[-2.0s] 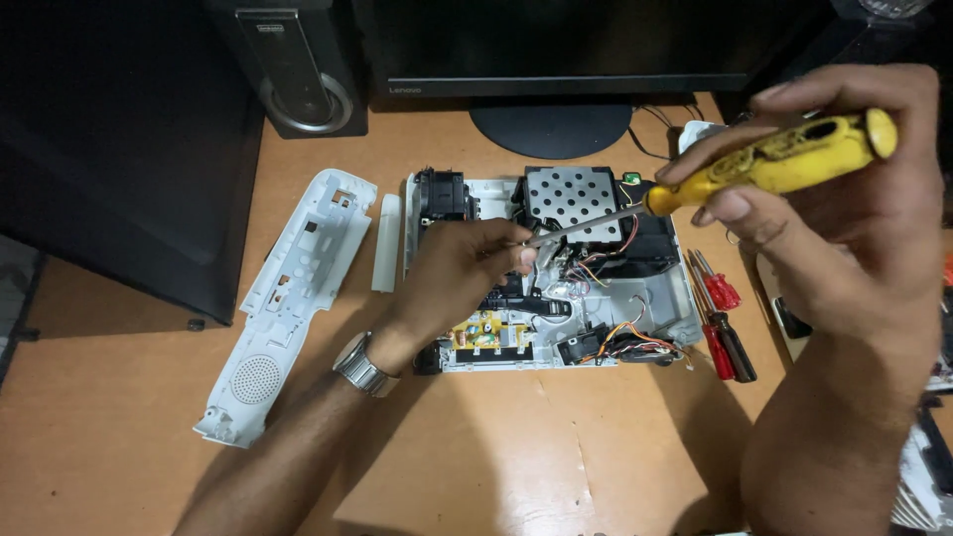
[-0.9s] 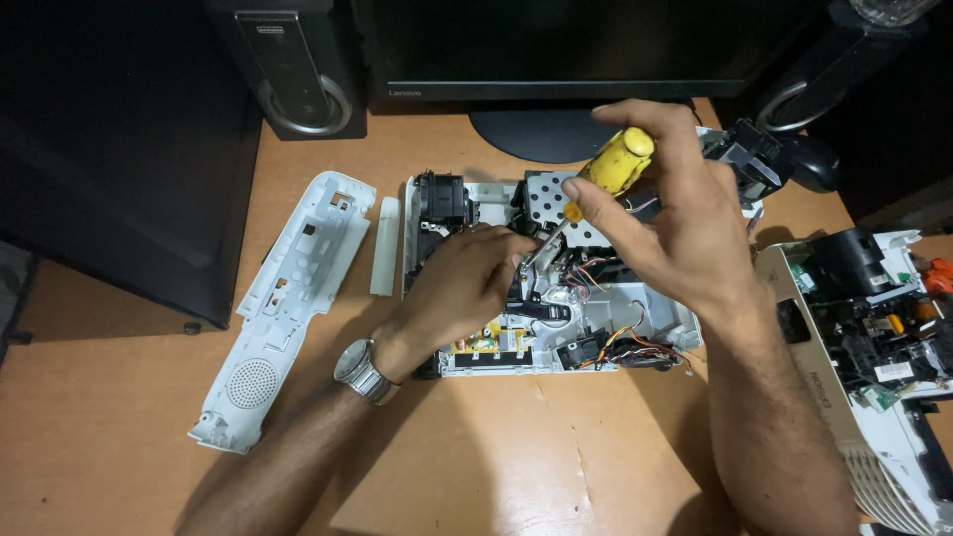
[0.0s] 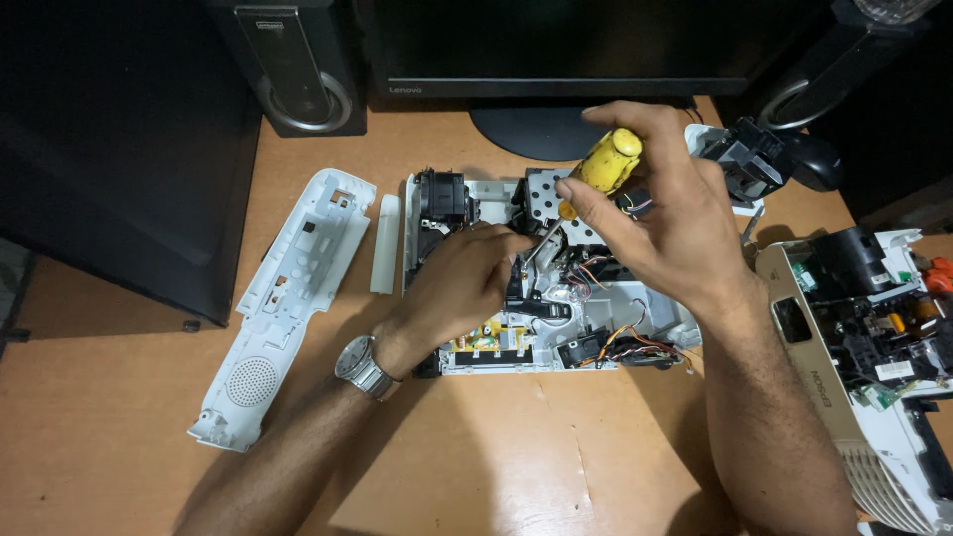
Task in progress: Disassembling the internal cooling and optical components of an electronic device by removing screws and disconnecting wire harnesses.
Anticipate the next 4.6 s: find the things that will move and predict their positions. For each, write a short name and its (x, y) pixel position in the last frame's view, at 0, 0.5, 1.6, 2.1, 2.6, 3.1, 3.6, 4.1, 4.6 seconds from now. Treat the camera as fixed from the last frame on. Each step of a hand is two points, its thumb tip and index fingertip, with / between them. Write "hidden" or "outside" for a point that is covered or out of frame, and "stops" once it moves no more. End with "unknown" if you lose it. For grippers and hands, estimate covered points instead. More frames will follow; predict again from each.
yellow-handled screwdriver: (588, 182) (588, 184) (592, 183) (589, 183) (576, 179) (577, 182) (574, 184) (563, 189) (565, 190)
left hand: (504, 261)/(531, 242) (506, 259)/(532, 245) (504, 260)/(530, 245) (506, 264)/(530, 245) (486, 291)/(511, 287) (496, 288)/(519, 283) (493, 290)/(512, 291) (503, 297)/(513, 298) (499, 291)/(514, 289)
right hand: (563, 191)/(595, 116) (560, 193)/(592, 118) (565, 194)/(595, 119) (563, 197)/(589, 124) (583, 167)/(586, 94) (585, 164)/(576, 110) (581, 166)/(566, 108) (565, 180)/(557, 120) (575, 207)/(573, 153)

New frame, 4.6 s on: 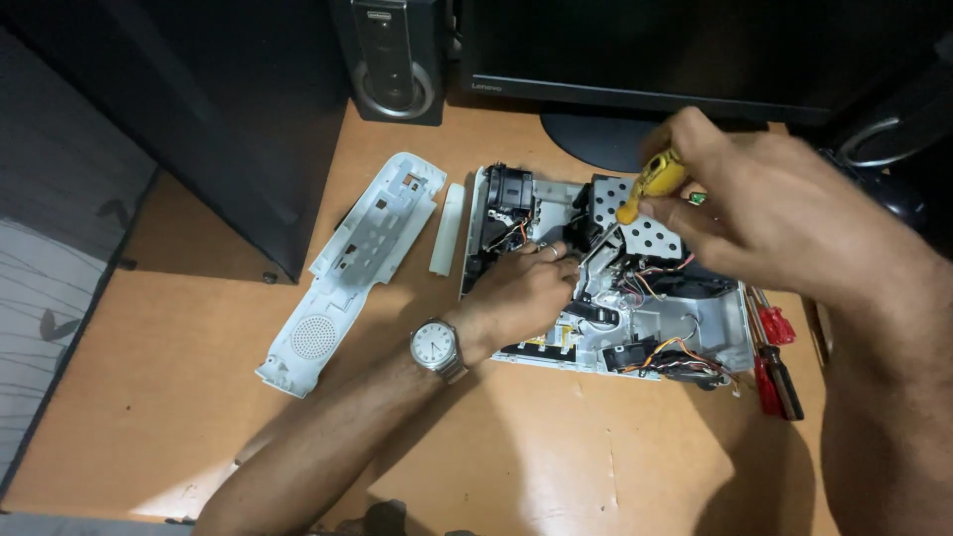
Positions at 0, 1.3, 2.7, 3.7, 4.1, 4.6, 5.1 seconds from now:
yellow-handled screwdriver: (640, 194) (635, 195) (622, 181) outside outside outside outside
left hand: (549, 289)/(563, 290) (557, 292)/(564, 290) (545, 303)/(559, 283) (527, 290)/(547, 278) (529, 295)/(556, 276) (524, 308)/(571, 260) (508, 281)/(607, 224)
right hand: (649, 211)/(654, 158) (646, 213)/(638, 160) (621, 197)/(627, 138) (938, 136)/outside outside outside outside

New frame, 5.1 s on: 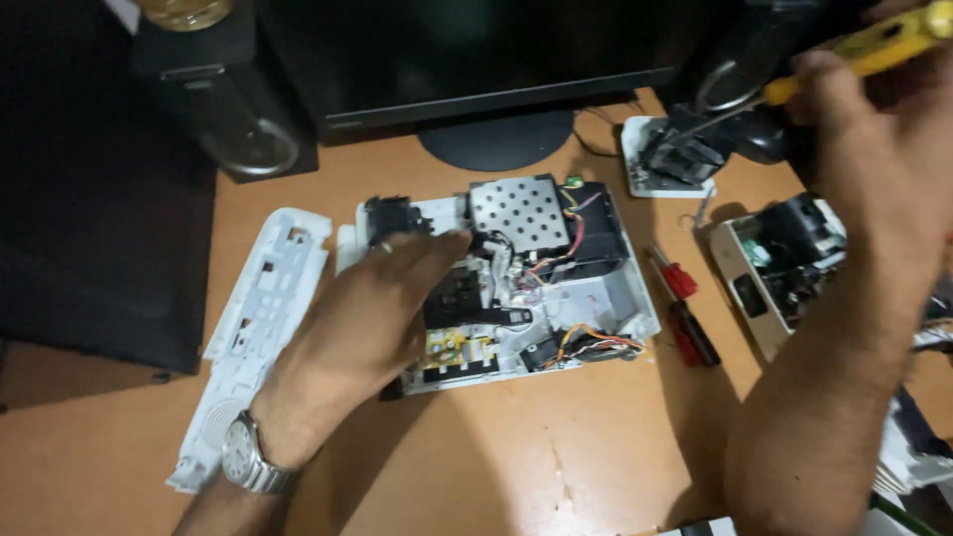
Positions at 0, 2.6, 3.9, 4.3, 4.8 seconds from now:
yellow-handled screwdriver: (826, 69) (821, 151) (731, 97) (705, 105) (714, 98)
left hand: (389, 315)/(466, 236) (397, 286)/(408, 287) (405, 289)/(400, 304) (405, 290)/(399, 305) (409, 290)/(408, 299)
right hand: (814, 56)/(870, 28) (875, 42)/(856, 94) (710, 83)/(755, 63) (684, 98)/(722, 74) (695, 87)/(738, 62)

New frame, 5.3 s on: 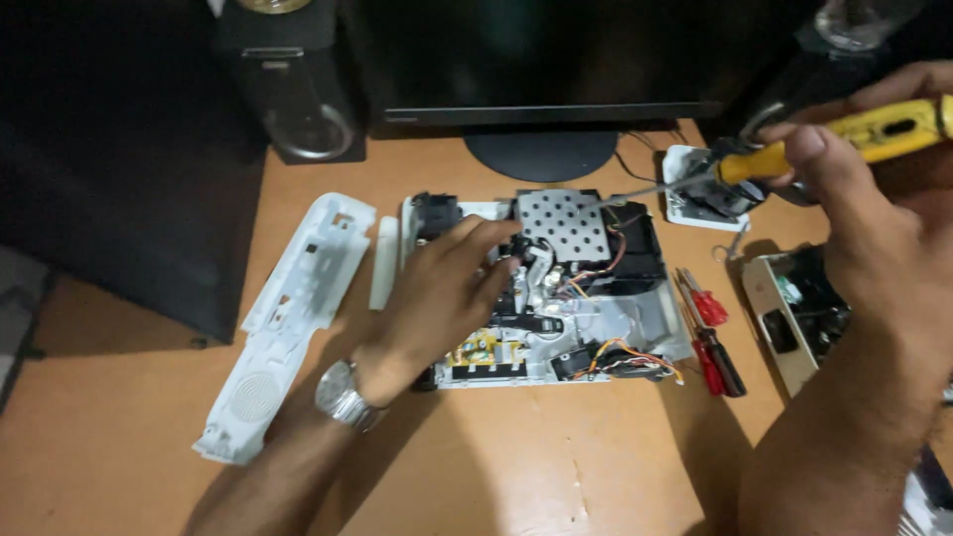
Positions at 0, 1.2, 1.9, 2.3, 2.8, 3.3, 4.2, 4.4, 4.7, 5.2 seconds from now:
yellow-handled screwdriver: (782, 156) (744, 188) (742, 199) (735, 173) (584, 192) (552, 193) (523, 185) (510, 185) (513, 186) (521, 175)
left hand: (513, 262)/(522, 227) (502, 241)/(520, 246) (502, 237)/(516, 243) (507, 244)/(524, 249) (472, 273)/(522, 228) (474, 280)/(517, 232) (475, 289)/(511, 224) (470, 289)/(506, 229) (472, 292)/(503, 230) (473, 286)/(489, 276)
right hand: (802, 127)/(852, 103) (796, 155)/(825, 121) (751, 213)/(809, 134) (721, 158)/(847, 73) (558, 203)/(614, 111) (534, 201)/(566, 122) (494, 182)/(524, 127) (504, 153)/(514, 114) (471, 169)/(519, 133) (495, 160)/(550, 132)

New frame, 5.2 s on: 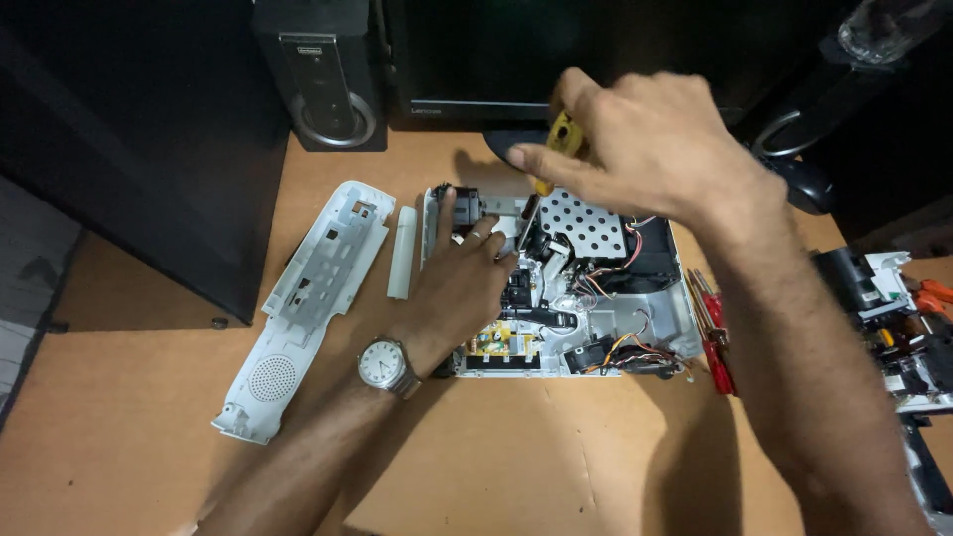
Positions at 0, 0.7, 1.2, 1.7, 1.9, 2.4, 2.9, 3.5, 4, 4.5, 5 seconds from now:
yellow-handled screwdriver: (551, 167) (555, 189) (547, 182) (548, 172) (557, 185) (537, 192) (821, 224) (702, 304) (700, 361) stops
left hand: (490, 276)/(506, 267) (504, 271)/(498, 271) (506, 268)/(504, 265) (504, 269)/(509, 261) (507, 269)/(505, 267) (485, 274)/(511, 276) (489, 230)/(521, 235) (445, 267)/(478, 250) (402, 280)/(425, 249) (390, 278)/(417, 252) (412, 281)/(432, 256)
right hand: (527, 150)/(580, 126) (535, 158)/(590, 146) (539, 176)/(566, 133) (533, 181)/(565, 136) (545, 149)/(581, 138) (507, 166)/(543, 130) (776, 252)/(794, 211) (712, 312)/(711, 309) (704, 335)/(697, 320) (701, 331)/(702, 319) (727, 305)/(721, 310)

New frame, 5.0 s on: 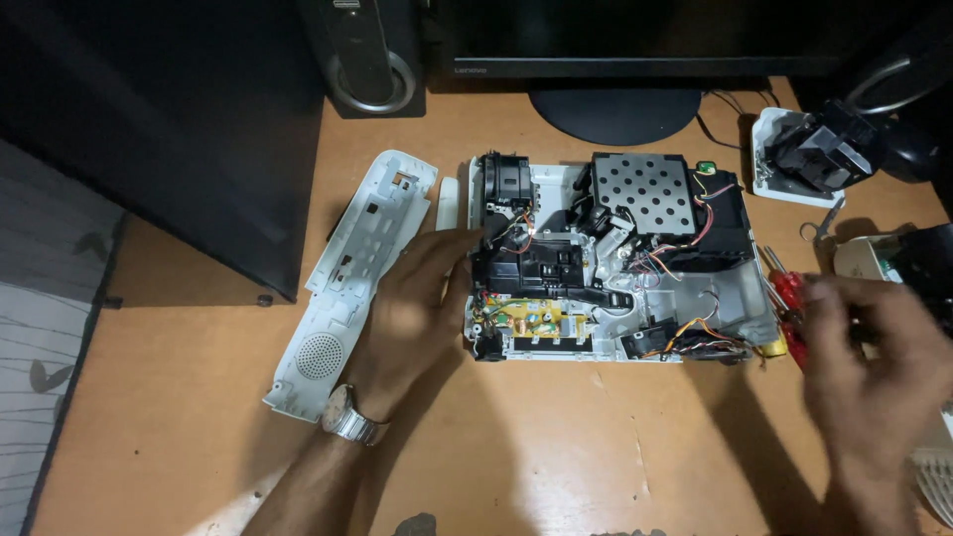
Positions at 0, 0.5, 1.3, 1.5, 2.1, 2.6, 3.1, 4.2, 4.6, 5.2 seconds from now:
left hand: (459, 261)/(480, 234) (467, 266)/(483, 233) (493, 294)/(503, 294) (496, 320)/(500, 320) (494, 341)/(500, 333) (490, 289)/(503, 262) (519, 292)/(478, 208) (495, 259)/(465, 210) (479, 257)/(461, 204) (471, 254)/(463, 214)
right hand: (810, 289)/(802, 294) (500, 372)/(511, 343) (501, 348)/(508, 346) (504, 353)/(513, 352) (525, 346)/(513, 347) (765, 220)/(758, 225) (770, 222)/(759, 206) (790, 217)/(746, 219) (783, 224)/(747, 220) (687, 367)/(677, 329)

